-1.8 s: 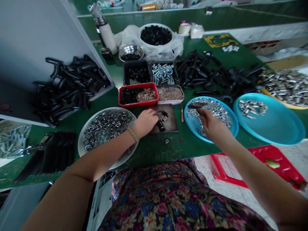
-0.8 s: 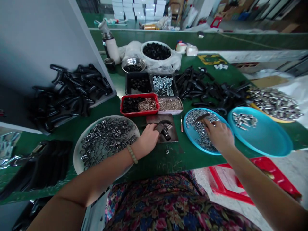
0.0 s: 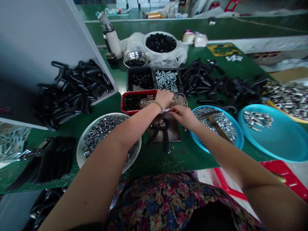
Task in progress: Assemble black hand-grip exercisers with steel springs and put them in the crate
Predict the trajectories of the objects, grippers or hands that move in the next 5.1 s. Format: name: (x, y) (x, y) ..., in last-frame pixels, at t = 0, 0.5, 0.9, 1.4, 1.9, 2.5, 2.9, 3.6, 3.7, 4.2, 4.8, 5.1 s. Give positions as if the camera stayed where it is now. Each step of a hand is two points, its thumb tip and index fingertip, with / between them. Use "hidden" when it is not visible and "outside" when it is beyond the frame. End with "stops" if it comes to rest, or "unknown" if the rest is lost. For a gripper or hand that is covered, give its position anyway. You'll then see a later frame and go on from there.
wooden-handled hammer: (219, 130) (219, 130) (219, 130) (219, 131) (185, 125) (183, 122) (186, 130) (196, 130) (196, 130) (195, 133) (176, 136) (174, 136)
small grey metal punch: (166, 102) (168, 87) (156, 122) (160, 123) (158, 126) (159, 127) (144, 101) (170, 93) (163, 106) (162, 124) (151, 138) (151, 138)
left hand: (172, 97)/(171, 98) (170, 92)/(170, 93) (158, 126)/(158, 125) (160, 127)/(158, 128) (159, 134)/(156, 134) (159, 133)/(158, 134) (154, 109)/(153, 107) (172, 99)/(171, 101) (168, 111)/(168, 110) (163, 128)/(161, 128) (152, 144)/(154, 138) (152, 144)/(154, 141)
right hand: (170, 111)/(169, 111) (164, 118)/(163, 118) (166, 121)/(162, 119) (209, 131)/(207, 126) (193, 134)/(190, 122) (183, 130)/(181, 118) (184, 138)/(180, 124) (195, 137)/(193, 126) (195, 138)/(193, 127) (193, 139)/(191, 128) (183, 144)/(179, 129) (182, 146)/(178, 132)

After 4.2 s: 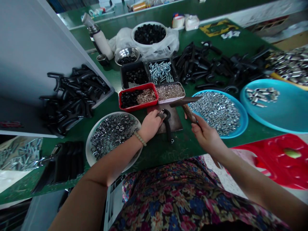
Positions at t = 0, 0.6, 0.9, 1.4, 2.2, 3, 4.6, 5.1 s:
wooden-handled hammer: (192, 117) (176, 123) (176, 123) (214, 107) (218, 121) stops
black hand-grip exerciser: (165, 121) (163, 123) (162, 122) (163, 122) (177, 116) (177, 117) hidden hidden
small grey metal punch: (161, 116) (152, 131) (152, 130) (147, 117) (136, 95) (142, 123) hidden hidden
left hand: (163, 119)/(161, 119) (154, 136)/(155, 130) (154, 136)/(156, 133) (138, 91)/(140, 91) (144, 99)/(144, 96) (152, 128)/(152, 124) outside (32, 167)/(46, 172)
right hand: (193, 125)/(190, 114) (183, 131)/(178, 118) (182, 133)/(177, 121) (204, 113)/(205, 107) (184, 115)/(186, 121) (181, 126)/(179, 117) (86, 223)/outside (33, 167)/(62, 159)

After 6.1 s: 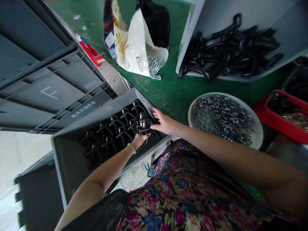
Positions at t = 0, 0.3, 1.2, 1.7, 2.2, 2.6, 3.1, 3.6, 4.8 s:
stack of black hand-grip exercisers: (144, 124) (147, 126) (151, 129) (157, 130) (165, 131) hidden hidden hidden hidden
small grey metal punch: hidden hidden hidden hidden (160, 136) outside outside outside (306, 162)
left hand: (152, 133)/(150, 127) (155, 136)/(152, 129) (151, 140)/(150, 135) unknown
right hand: (152, 128)/(152, 109) (181, 128)/(176, 114) (221, 144)/(211, 135) (201, 150)/(190, 140) outside/(307, 144) outside outside outside outside

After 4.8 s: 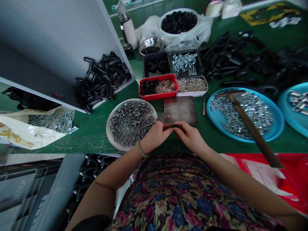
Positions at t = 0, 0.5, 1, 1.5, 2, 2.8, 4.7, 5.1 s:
small grey metal punch: (163, 118) (162, 114) (193, 119) (188, 137) (178, 120) (171, 118) hidden (165, 98)
black adjustment knob: hidden hidden (211, 144) (218, 139) (205, 141) (194, 129) (199, 111) (193, 126)
silver screw: hidden (179, 130) (206, 137) (213, 130) (198, 132) (184, 128) (191, 105) (186, 118)
small silver nut: hidden hidden hidden hidden (186, 123) (179, 126) (190, 107) (185, 119)
short black plastic handle: hidden hidden hidden hidden hidden hidden (120, 66) (168, 110)
left hand: (171, 127)/(172, 122) (171, 122)/(169, 119) (207, 135)/(202, 120) (185, 139)/(189, 137) (188, 125)/(189, 122) (173, 120)/(180, 126) (130, 73)/(133, 76) (176, 107)/(174, 102)
right hand: (176, 129)/(174, 125) (188, 141)/(180, 139) (215, 149)/(209, 132) (221, 141)/(217, 135) (205, 142)/(200, 136) (193, 127)/(188, 125) (201, 111)/(199, 110) (196, 127)/(191, 124)

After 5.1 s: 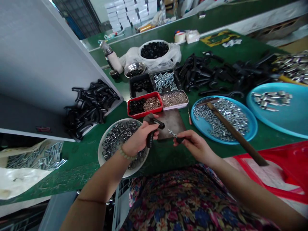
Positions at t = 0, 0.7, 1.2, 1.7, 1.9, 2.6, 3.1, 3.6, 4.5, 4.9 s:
wooden-handled hammer: (230, 128) (230, 128) (230, 128) (230, 128) (230, 128) (230, 128) (230, 128) (230, 128) (185, 122) (240, 119)
small grey metal punch: (149, 118) (160, 129) (158, 130) (158, 129) (159, 129) (160, 123) (161, 120) (161, 119) (159, 120) hidden
black adjustment knob: (179, 140) (180, 146) (181, 146) (177, 143) (177, 141) hidden hidden hidden hidden (170, 112)
silver screw: (172, 133) (175, 141) (175, 142) (172, 139) hidden hidden hidden hidden hidden hidden
short black plastic handle: (153, 129) (166, 138) (166, 140) (164, 138) (166, 137) (165, 124) (166, 124) (166, 125) (165, 125) (165, 119)
left hand: (159, 126)/(158, 120) (176, 141)/(169, 133) (177, 146)/(167, 132) (173, 141)/(167, 130) (176, 145)/(170, 130) (166, 131)/(168, 123) (167, 130)/(165, 119) (167, 131)/(164, 119) (167, 131)/(165, 119) (159, 112)/(167, 113)
right hand: (182, 141)/(177, 138) (183, 146)/(179, 144) (183, 145)/(178, 139) (180, 142)/(176, 136) (177, 142)/(176, 135) (151, 101)/(151, 101) (155, 103)/(153, 103) (167, 120)/(168, 121) (186, 121)/(182, 115) (249, 109)/(248, 106)

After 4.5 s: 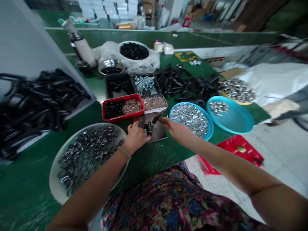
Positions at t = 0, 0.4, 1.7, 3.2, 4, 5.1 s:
wooden-handled hammer: (169, 125) (208, 123) stops
small grey metal punch: (141, 123) hidden (141, 124) (146, 118) (144, 125) hidden
short black plastic handle: (148, 128) (149, 123) (150, 130) (152, 126) (152, 146) (149, 131)
steel spring: hidden hidden hidden (155, 122) (151, 129) (154, 127)
hooked black plastic handle: hidden hidden hidden (188, 83) (170, 138) (148, 124)
left hand: (149, 134)/(147, 122) (143, 114)/(152, 116) (156, 127)/(147, 122) (159, 127)/(156, 124) (154, 130)/(151, 134) (146, 134)/(147, 135)
right hand: (168, 124)/(164, 118) (211, 113)/(209, 111) unknown

